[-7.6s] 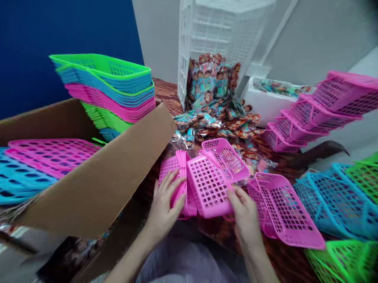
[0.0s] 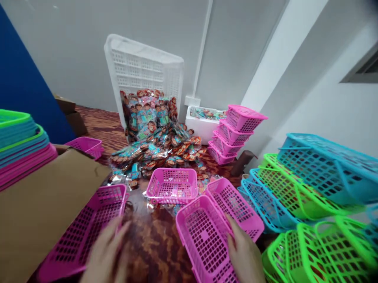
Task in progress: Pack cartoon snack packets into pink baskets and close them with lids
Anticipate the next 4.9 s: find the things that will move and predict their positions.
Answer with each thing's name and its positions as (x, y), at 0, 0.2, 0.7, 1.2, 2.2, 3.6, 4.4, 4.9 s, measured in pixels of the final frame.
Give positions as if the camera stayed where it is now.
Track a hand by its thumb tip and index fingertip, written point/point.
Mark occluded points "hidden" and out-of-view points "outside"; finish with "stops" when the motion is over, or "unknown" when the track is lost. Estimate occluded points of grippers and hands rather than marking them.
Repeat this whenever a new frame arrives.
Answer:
pink basket: (207, 240) (209, 238) (232, 208) (234, 211) stops
pink basket: (172, 186) (172, 186) (158, 194) (165, 216) (116, 172) stops
bunch of cartoon snack packets: hidden hidden hidden hidden (169, 201) (156, 244) (156, 263) (162, 264)
right hand: (233, 233)/(225, 215) (232, 222)/(223, 206) (236, 192)/(229, 182) (189, 203)/(187, 191) (178, 196)/(183, 187) (176, 221)/(178, 218) (168, 250)/(163, 252) (177, 269)/(173, 272)

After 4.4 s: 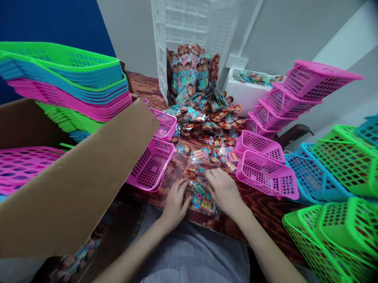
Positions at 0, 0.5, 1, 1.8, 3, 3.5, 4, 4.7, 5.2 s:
bunch of cartoon snack packets: (199, 187) (202, 189) (203, 193) (208, 198) (200, 191) (190, 200) (177, 210) (181, 217) (192, 220)
cartoon snack packet: (202, 204) (202, 204) (202, 204) (202, 204) (202, 204) (202, 204) (203, 208) (214, 202) (207, 191)
left hand: (189, 195)/(190, 181) (192, 179)/(195, 179) (202, 204)/(202, 187) (197, 204)/(204, 182) (186, 193)/(191, 191) (184, 204)/(185, 201) (176, 211)/(176, 212) (178, 215)/(179, 217) (193, 218)/(195, 217)
right hand: (209, 182)/(204, 182) (214, 194)/(211, 195) (212, 193)/(203, 176) (228, 191)/(221, 180) unknown

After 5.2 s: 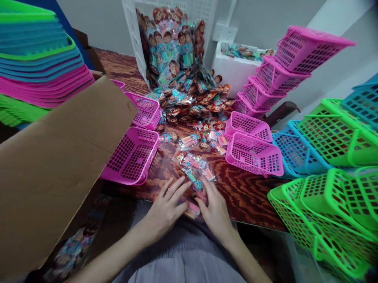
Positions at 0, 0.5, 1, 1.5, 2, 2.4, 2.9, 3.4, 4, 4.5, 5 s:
bunch of cartoon snack packets: (182, 208) (180, 201) (178, 201) (170, 204) (170, 202) (173, 200) (180, 197) (178, 194) (177, 193) (178, 198) (176, 195)
cartoon snack packet: hidden hidden hidden (193, 189) (193, 189) (201, 165) (192, 161) (192, 161) (192, 161) (192, 161) (197, 162)
cartoon snack packet: (190, 141) (190, 141) (190, 141) (190, 141) (190, 141) (190, 141) (190, 141) (193, 144) (183, 175) hidden hidden
left hand: (183, 207)/(185, 205) (176, 200)/(184, 195) (175, 204)/(184, 199) (168, 205)/(175, 205) (166, 205)/(173, 204) (172, 202)/(179, 200) (178, 199)/(185, 194) (178, 198)/(184, 192) (176, 196)/(182, 190) (174, 198)/(186, 188) (178, 201)/(183, 192)
right hand: (203, 197)/(199, 184) (193, 190)/(192, 197) (192, 170)/(183, 168) (190, 176)/(186, 176) (209, 159)/(207, 155) (205, 166)/(204, 162) (194, 151)/(196, 157) (189, 142)/(190, 136) (195, 176)/(190, 175) (194, 189)/(188, 191) (207, 173)/(208, 171)

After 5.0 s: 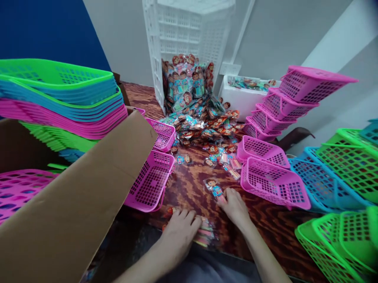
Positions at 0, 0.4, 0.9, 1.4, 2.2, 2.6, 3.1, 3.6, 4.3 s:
bunch of cartoon snack packets: (192, 226) (192, 225) (192, 225) (192, 221) (193, 224) (194, 223) (196, 223) stops
cartoon snack packet: (182, 160) (181, 159) (190, 170) (198, 165) hidden hidden hidden hidden hidden
cartoon snack packet: hidden hidden hidden hidden hidden (217, 175) (217, 175) (213, 173) (206, 191)
left hand: (194, 233)/(200, 222) (194, 234)/(200, 216) (196, 232)/(199, 216) (192, 222)/(199, 214) (187, 232)/(200, 215) (191, 229)/(199, 212) (195, 228)/(203, 217) stops
right hand: (223, 200)/(224, 198) (174, 163)/(174, 158) (198, 167)/(190, 160) (207, 171)/(206, 170) (221, 158)/(221, 155) (211, 193)/(207, 188) (210, 210)/(202, 209) (219, 180)/(219, 174) (212, 198)/(214, 197)

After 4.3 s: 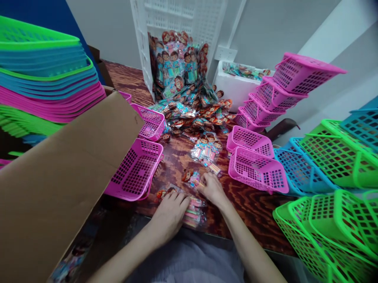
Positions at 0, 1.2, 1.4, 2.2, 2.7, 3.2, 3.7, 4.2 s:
left hand: (182, 215)/(190, 202) (184, 215)/(190, 204) (185, 215)/(190, 204) (182, 213)/(191, 200) (187, 213)/(192, 202) (184, 213)/(195, 192) (187, 216)/(194, 194) (187, 214)/(193, 201)
right hand: (200, 186)/(202, 184) (201, 154)/(207, 144) (205, 162)/(201, 157) (194, 194)/(192, 189) (196, 192)/(190, 193) (201, 160)/(202, 156) (207, 173)/(206, 169) (199, 191)/(191, 180)

